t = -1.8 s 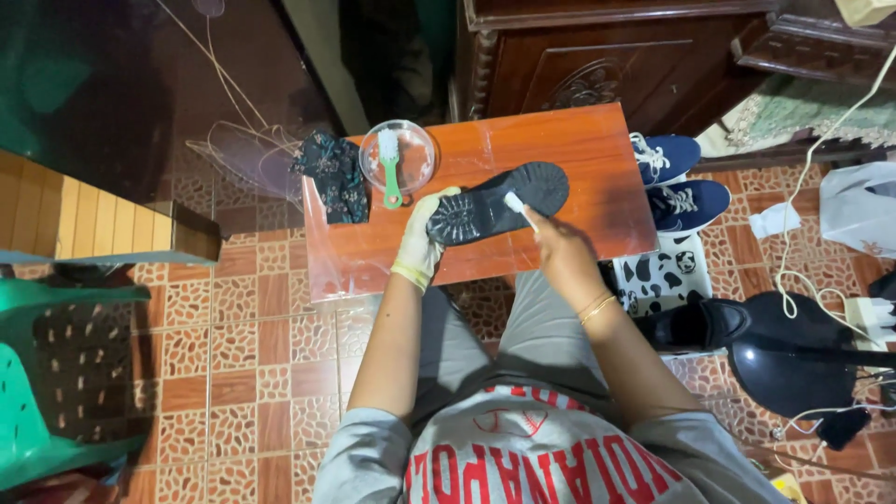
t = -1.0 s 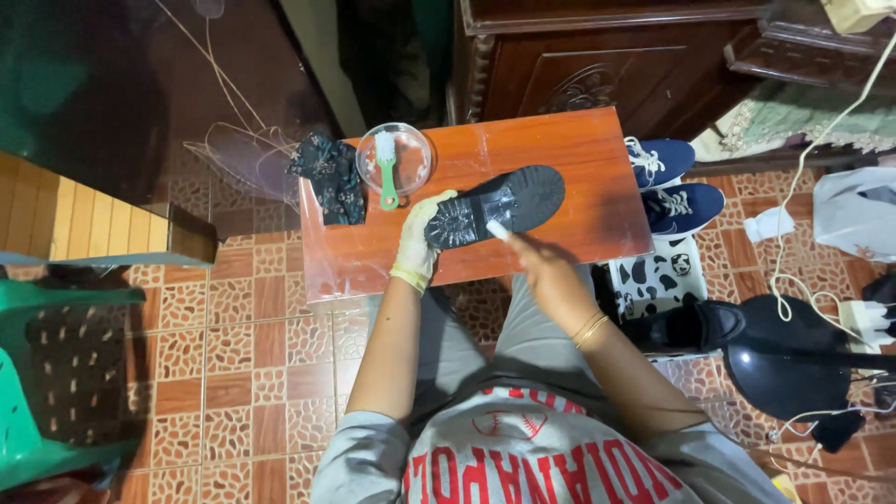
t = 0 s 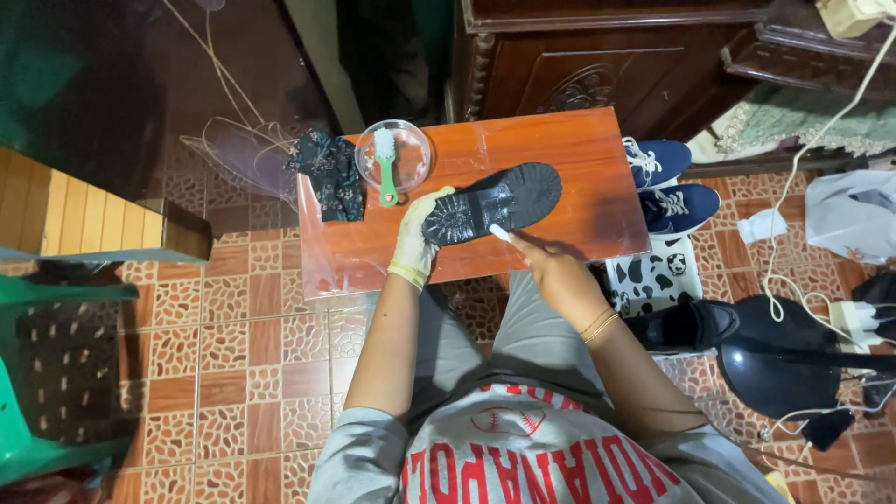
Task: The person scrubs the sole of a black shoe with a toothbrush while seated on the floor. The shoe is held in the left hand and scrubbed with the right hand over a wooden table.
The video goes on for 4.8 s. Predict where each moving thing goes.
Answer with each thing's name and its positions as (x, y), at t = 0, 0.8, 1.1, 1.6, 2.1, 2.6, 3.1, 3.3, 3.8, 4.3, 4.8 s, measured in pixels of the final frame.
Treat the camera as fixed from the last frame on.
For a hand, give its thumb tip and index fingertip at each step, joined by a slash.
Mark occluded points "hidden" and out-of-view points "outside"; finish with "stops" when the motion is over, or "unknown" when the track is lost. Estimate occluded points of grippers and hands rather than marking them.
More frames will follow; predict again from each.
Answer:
yellow and white toothbrush: (524, 249) (542, 240) (544, 242) (500, 189) (454, 154) (532, 187) (558, 213) (557, 208) (554, 204) (555, 202) (557, 189)
left hand: (435, 198)/(441, 190) (434, 198)/(442, 192) (434, 198)/(441, 192) (437, 198)/(440, 191) (431, 189)/(431, 187) (432, 192)/(436, 187) (446, 195)/(450, 192) (432, 192)/(437, 186) (466, 224)/(438, 181) (487, 241)/(471, 180) (488, 241)/(475, 177)
right hand: (524, 263)/(505, 237) (542, 251)/(525, 225) (543, 249)/(526, 227) (506, 207)/(492, 184) (456, 156)/(453, 153) (536, 197)/(530, 186) (556, 225)/(547, 193) (556, 217)/(540, 194) (561, 217)/(540, 193) (562, 214)/(544, 193) (537, 191)/(550, 193)

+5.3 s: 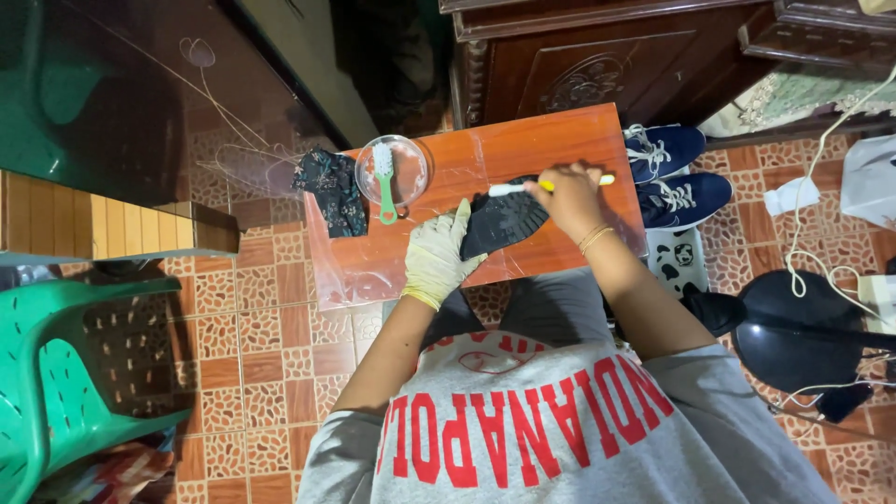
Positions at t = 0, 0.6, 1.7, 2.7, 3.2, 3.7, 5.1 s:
yellow and white toothbrush: (550, 185) (554, 189) (554, 192) (567, 200) (558, 216) (568, 210) (562, 227)
right hand: (524, 187)/(540, 187) (529, 191)/(545, 193) (529, 197)/(545, 196) (543, 199)/(560, 200) (534, 216)/(548, 216) (545, 210)/(561, 212) (537, 232)/(554, 229)

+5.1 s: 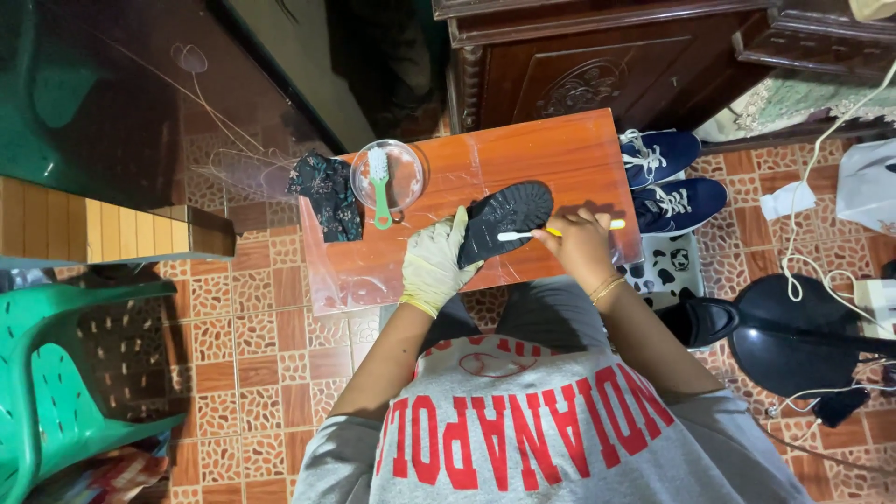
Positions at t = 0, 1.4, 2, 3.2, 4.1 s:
yellow and white toothbrush: (559, 231) (576, 232) (578, 229) (563, 210) (546, 193)
right hand: (534, 236)/(551, 232) (550, 237)/(567, 232) (552, 233)/(569, 229) (538, 215)/(555, 211) (522, 202)/(540, 196)

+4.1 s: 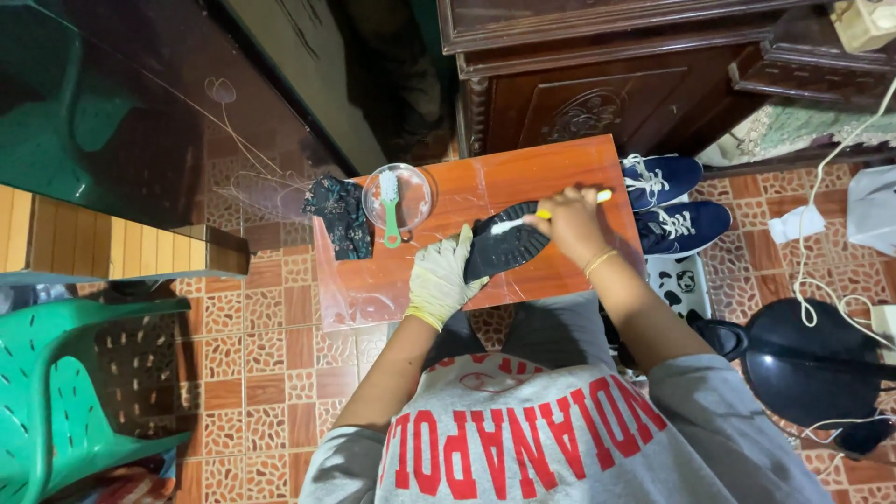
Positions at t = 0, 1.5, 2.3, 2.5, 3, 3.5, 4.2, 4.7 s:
yellow and white toothbrush: (549, 213) (541, 209) (512, 194) (517, 188) (527, 191) (544, 178) (549, 221) (568, 217)
right hand: (526, 221)/(543, 216) (518, 220)/(532, 208) (490, 193)/(503, 198) (492, 184)/(506, 192) (507, 186)/(519, 193) (524, 167)/(536, 173) (525, 215)/(538, 224) (544, 205)/(554, 217)

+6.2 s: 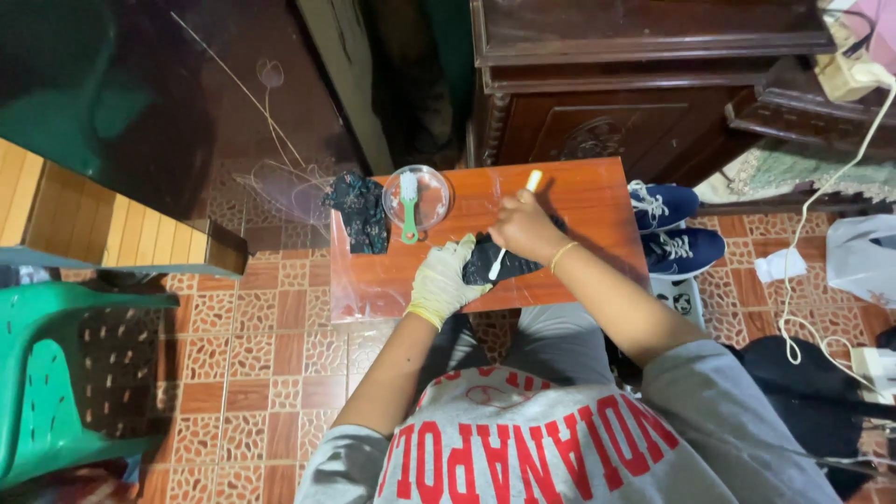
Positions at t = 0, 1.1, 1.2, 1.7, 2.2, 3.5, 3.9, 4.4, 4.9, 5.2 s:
yellow and white toothbrush: (514, 227) (557, 234) (543, 242) (555, 235) (556, 246) (547, 254) (547, 254) (545, 255) (545, 258) (564, 257)
left hand: (488, 293)/(470, 236) (489, 290)/(471, 234) (490, 290)/(470, 235) (488, 292)/(471, 236) (490, 290)/(470, 236) (495, 295)/(476, 260) stops
right hand: (485, 228)/(505, 233) (520, 237)/(547, 238) (507, 249)/(533, 248) (518, 239)/(545, 242) (520, 243)/(545, 250) (516, 243)/(533, 259) (515, 245)/(534, 260) (513, 244)/(532, 259) (512, 250)/(533, 261) (531, 254)/(555, 260)

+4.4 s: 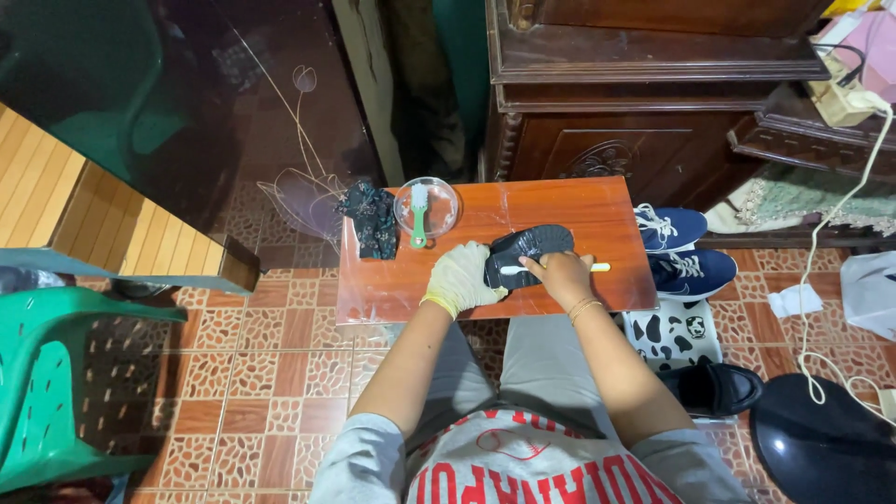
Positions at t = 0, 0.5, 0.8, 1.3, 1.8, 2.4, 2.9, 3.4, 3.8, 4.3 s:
yellow and white toothbrush: (554, 269) (554, 273) (573, 274) (578, 258) (568, 282) (567, 273) (563, 276) (576, 272) (568, 280) (582, 278)
left hand: (504, 295)/(483, 267) (504, 295)/(485, 270) (506, 295)/(486, 266) (503, 294)/(485, 267) (499, 305)/(489, 254) (482, 303)/(477, 258) stops
right hand: (523, 256)/(541, 275) (522, 264)/(542, 277) (540, 270)/(564, 278) (543, 252)/(569, 261) (549, 274)/(560, 274) (552, 262)/(558, 264) (547, 271)/(553, 270) (561, 264)/(568, 266) (553, 273)/(559, 274) (566, 266)/(574, 269)

